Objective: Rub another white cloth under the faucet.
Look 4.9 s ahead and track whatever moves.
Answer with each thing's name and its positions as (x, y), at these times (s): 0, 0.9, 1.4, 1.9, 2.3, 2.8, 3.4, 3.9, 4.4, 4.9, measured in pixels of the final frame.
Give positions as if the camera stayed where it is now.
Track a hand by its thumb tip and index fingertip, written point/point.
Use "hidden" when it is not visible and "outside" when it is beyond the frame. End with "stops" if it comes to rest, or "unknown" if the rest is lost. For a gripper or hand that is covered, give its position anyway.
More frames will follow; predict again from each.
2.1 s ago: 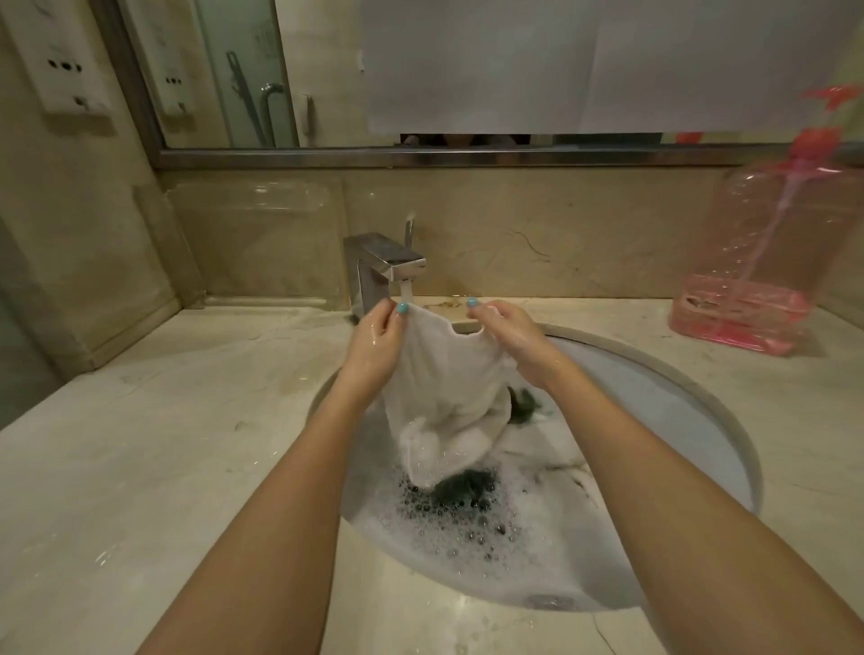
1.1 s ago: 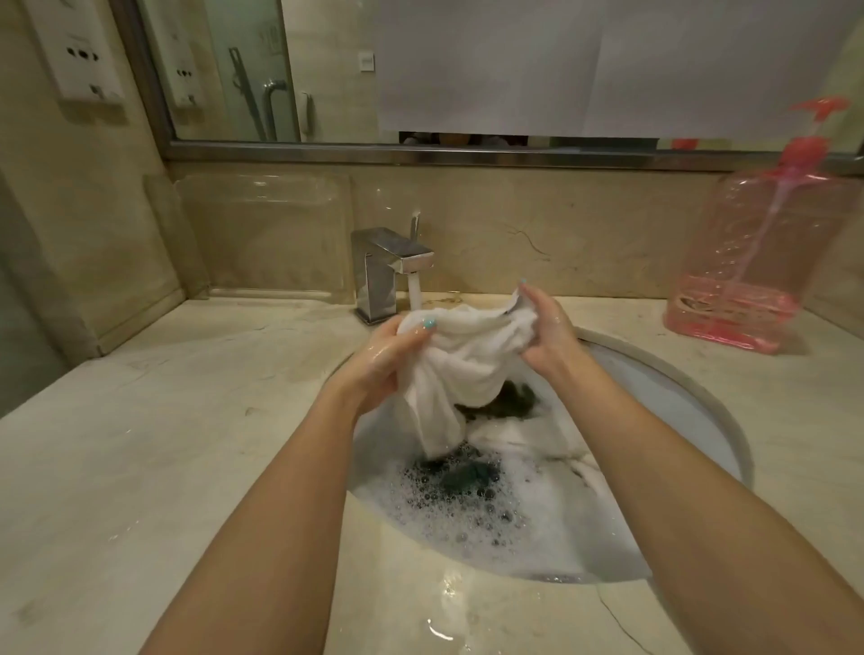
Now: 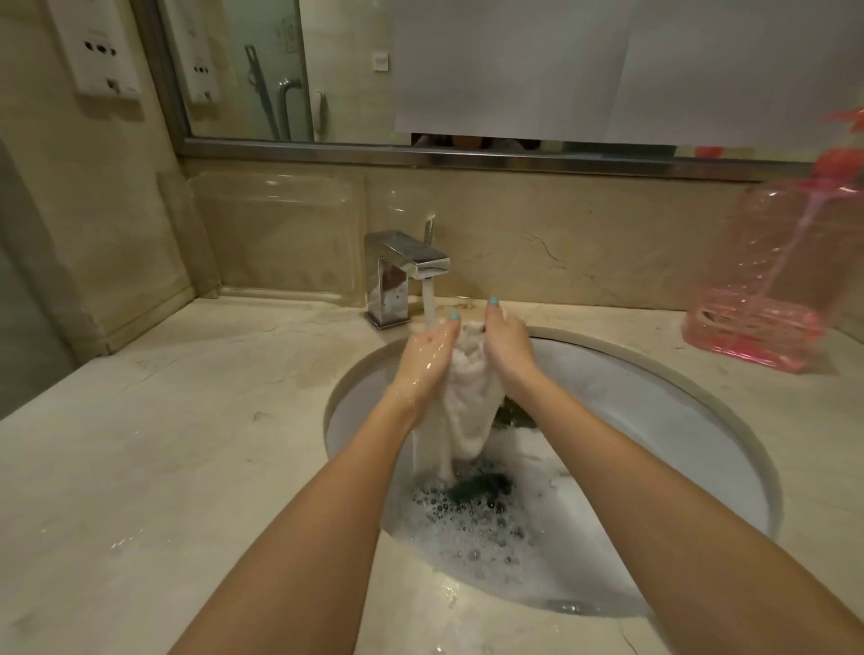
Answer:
white cloth with label: (466, 392) (458, 392) (454, 395) (452, 392) (447, 395) (454, 379) (423, 365) (440, 414) (448, 384) (475, 357)
left hand: (455, 318)/(472, 345) (461, 323)/(469, 350) (428, 328)/(425, 329) (428, 318)/(422, 310) (426, 325)/(434, 314) (473, 347)/(461, 360) (405, 304)/(402, 315) (443, 329)/(463, 347) (451, 312)/(465, 336) (478, 382)/(462, 375)
right hand: (493, 297)/(472, 327) (455, 295)/(451, 316) (465, 348)/(450, 336) (466, 321)/(455, 332) (428, 321)/(424, 342) (489, 292)/(475, 299) (478, 313)/(468, 304) (478, 296)/(458, 314) (478, 315)/(468, 337) (559, 260)/(542, 287)

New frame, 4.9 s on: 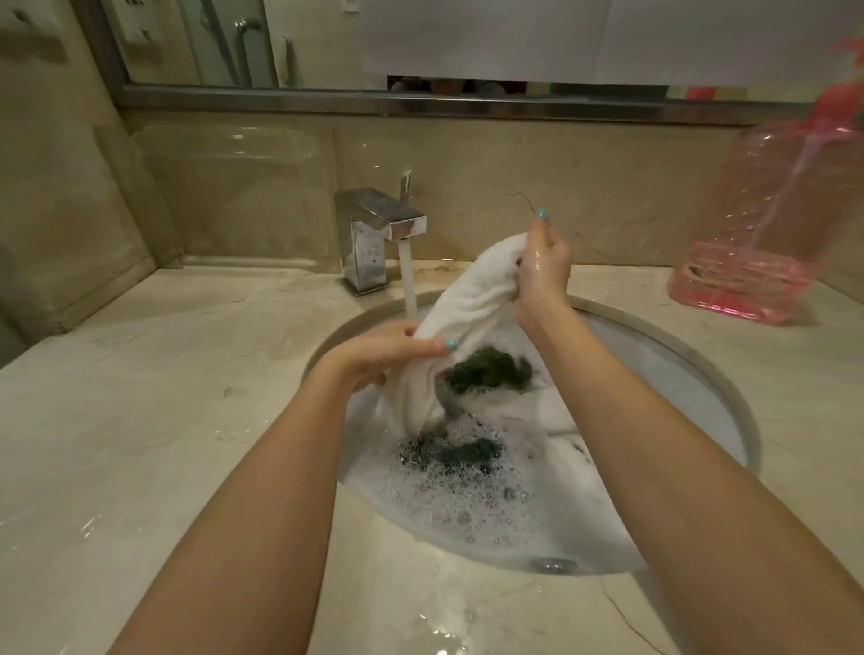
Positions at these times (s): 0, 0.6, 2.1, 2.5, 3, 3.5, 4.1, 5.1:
white cloth with label: (456, 321) (417, 325) (434, 307) (407, 299) (420, 301) (440, 317) (436, 326) (273, 321)
left hand: (459, 347)/(443, 340) (382, 246)/(388, 274) (406, 279)/(403, 286) (370, 269)/(355, 271) (415, 254)/(378, 265) (407, 268)/(415, 280) (410, 266)/(419, 281) (219, 281)/(221, 285)
right hand: (542, 215)/(524, 245) (441, 307)/(403, 331) (478, 245)/(457, 264) (419, 270)/(420, 268) (427, 268)/(420, 279) (442, 249)/(429, 271) (444, 273)/(432, 290) (284, 299)/(297, 303)

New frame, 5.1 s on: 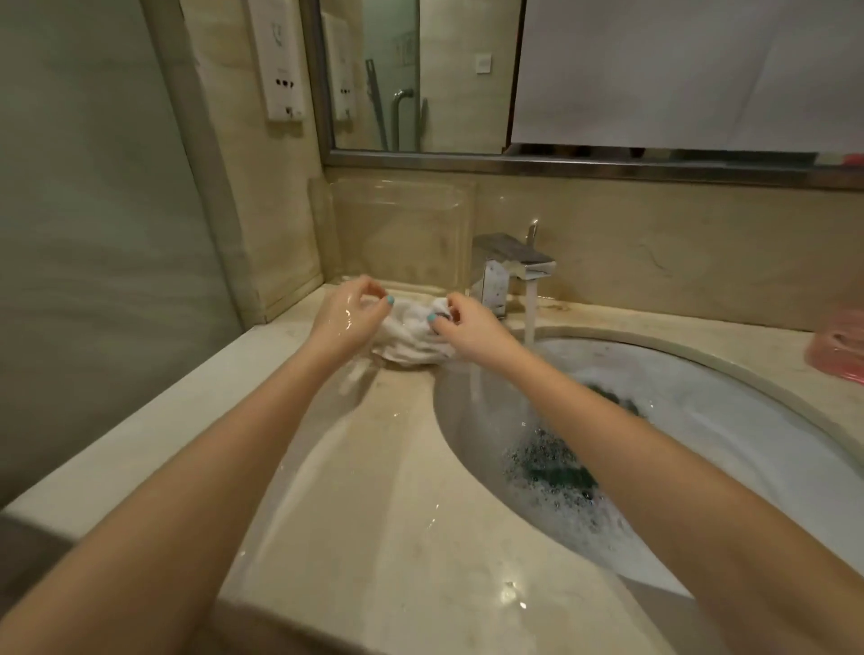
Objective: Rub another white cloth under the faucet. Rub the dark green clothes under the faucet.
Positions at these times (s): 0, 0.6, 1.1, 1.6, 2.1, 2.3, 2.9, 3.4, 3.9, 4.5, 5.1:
dark green cloth: (556, 474) (556, 474) (578, 428) (514, 373) (538, 379) (548, 383) (533, 378) (542, 384) (542, 378) (543, 378) (533, 387)
left hand: (386, 297)/(385, 300) (546, 456)/(544, 425) (553, 403)/(554, 398) (518, 320)/(522, 324) (543, 350)/(539, 364) (536, 342)/(537, 347) (513, 315)/(502, 312) (521, 327)/(525, 327) (503, 309)/(506, 309) (533, 332)/(536, 334) (525, 316)/(545, 328)
right hand: (430, 317)/(439, 321) (570, 464)/(561, 443) (585, 378)/(587, 389) (530, 359)/(532, 371) (569, 330)/(561, 317) (559, 324)/(551, 313) (565, 372)/(557, 376) (564, 336)/(560, 330) (560, 360)/(552, 364) (569, 322)/(552, 329) (539, 316)/(528, 336)

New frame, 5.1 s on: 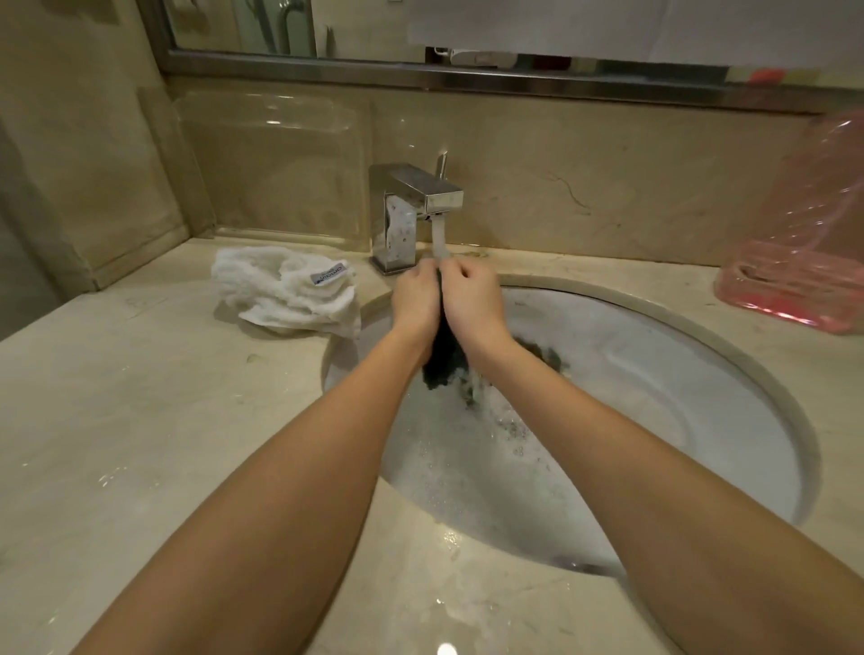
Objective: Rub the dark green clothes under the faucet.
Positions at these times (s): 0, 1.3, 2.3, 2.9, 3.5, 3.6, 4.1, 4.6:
dark green cloth: (444, 346) (459, 298) (462, 309) (460, 298) (440, 335) (467, 326) (469, 299) (459, 291)
left hand: (434, 262)/(458, 275) (414, 265)/(420, 264) (453, 258)/(471, 277) (425, 252)/(438, 255) (427, 260)/(445, 275) (454, 256)/(471, 283) (431, 249)/(449, 267) (419, 264)/(433, 259)
right hand: (449, 262)/(437, 286) (486, 275)/(483, 259) (481, 262)/(461, 289) (476, 255)/(457, 262) (439, 252)/(425, 283) (469, 256)/(450, 277) (512, 258)/(492, 287) (470, 248)/(458, 256)

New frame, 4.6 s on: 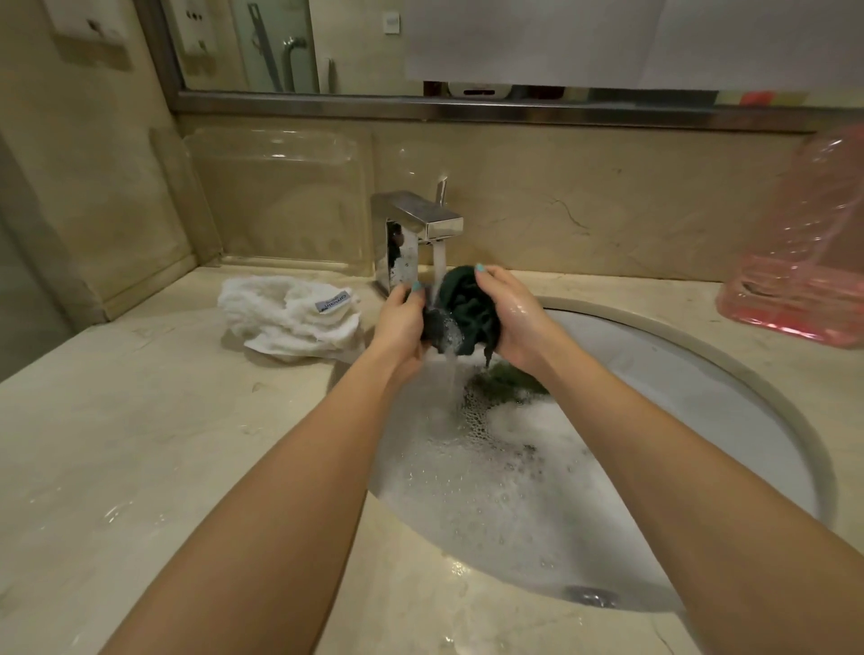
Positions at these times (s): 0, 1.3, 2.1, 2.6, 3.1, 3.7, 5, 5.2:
dark green cloth: (462, 313) (473, 329) (449, 318) (455, 335) (457, 340) (469, 320) (470, 343) (445, 330)
left hand: (421, 287)/(434, 283) (452, 266)/(471, 286) (405, 271)/(418, 276) (441, 274)/(460, 292) (441, 276)/(457, 294) (474, 287)/(465, 291) (469, 263)/(477, 294) (426, 258)/(432, 277)
right hand: (471, 272)/(459, 279) (459, 251)/(450, 260) (464, 278)/(449, 282) (453, 276)/(435, 295) (458, 279)/(438, 300) (500, 261)/(481, 280) (470, 278)/(445, 294) (457, 294)/(417, 322)

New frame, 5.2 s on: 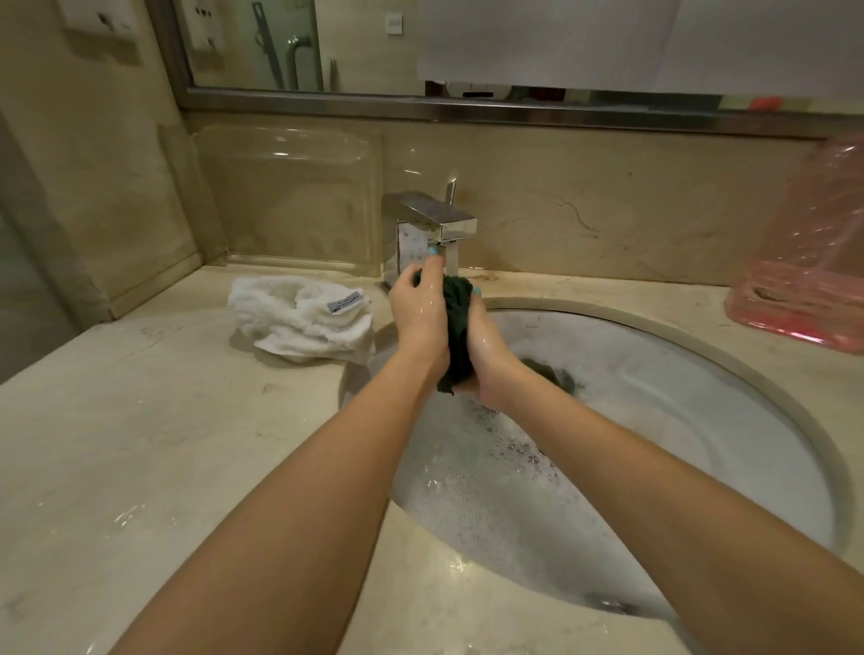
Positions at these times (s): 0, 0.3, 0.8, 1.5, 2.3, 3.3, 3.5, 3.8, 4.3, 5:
dark green cloth: (456, 332) (469, 322) (285, 382) (274, 379) stops
olive green cloth: (547, 377) (547, 377) (547, 377) (547, 377) (485, 339) (462, 361) (466, 366) (451, 363) (459, 373) (488, 351)
left hand: (439, 260)/(445, 279) (445, 268)/(452, 293) (276, 328)/(268, 338) (514, 371)/(507, 352) (466, 293)/(455, 302) (456, 321)/(451, 316) (473, 335)/(464, 341) (443, 278)/(437, 286) (452, 290)/(473, 296) (478, 312)/(473, 330)
right hand: (468, 296)/(427, 324) (474, 267)/(454, 285) (290, 354)/(295, 357) (531, 360)/(525, 349) (483, 288)/(491, 281) (501, 312)/(505, 311) (502, 304)/(501, 289) (469, 294)/(454, 304) (463, 280)/(444, 288) (502, 271)/(504, 275)

